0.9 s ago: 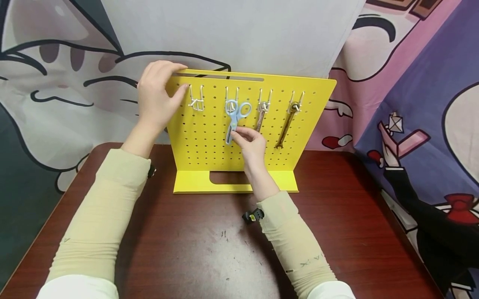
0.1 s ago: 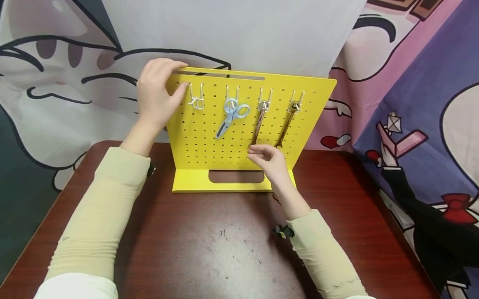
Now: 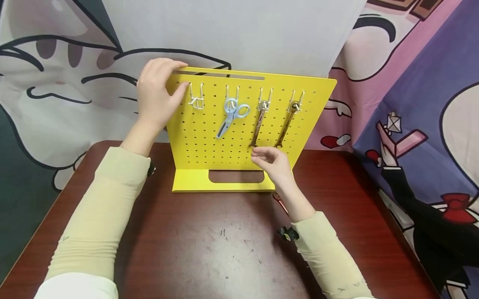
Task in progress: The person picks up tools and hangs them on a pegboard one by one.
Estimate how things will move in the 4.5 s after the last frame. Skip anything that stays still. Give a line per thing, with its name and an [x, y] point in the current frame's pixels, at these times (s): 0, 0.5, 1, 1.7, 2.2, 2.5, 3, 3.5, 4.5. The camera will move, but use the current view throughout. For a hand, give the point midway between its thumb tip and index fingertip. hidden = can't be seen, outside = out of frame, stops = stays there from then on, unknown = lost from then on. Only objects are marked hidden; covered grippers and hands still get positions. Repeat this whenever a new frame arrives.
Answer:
right hand: [252, 155] [271, 177] [283, 196] [288, 211] [287, 214] [287, 214] [289, 212] [290, 214] [279, 210]

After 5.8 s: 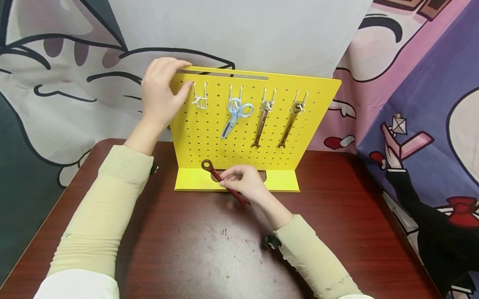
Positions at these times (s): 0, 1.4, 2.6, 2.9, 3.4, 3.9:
red combination wrench: [226, 184] [204, 136] [204, 128] [204, 128] [200, 123] [200, 123]
right hand: [219, 182] [200, 131] [201, 123] [202, 123] [206, 129] [225, 143]

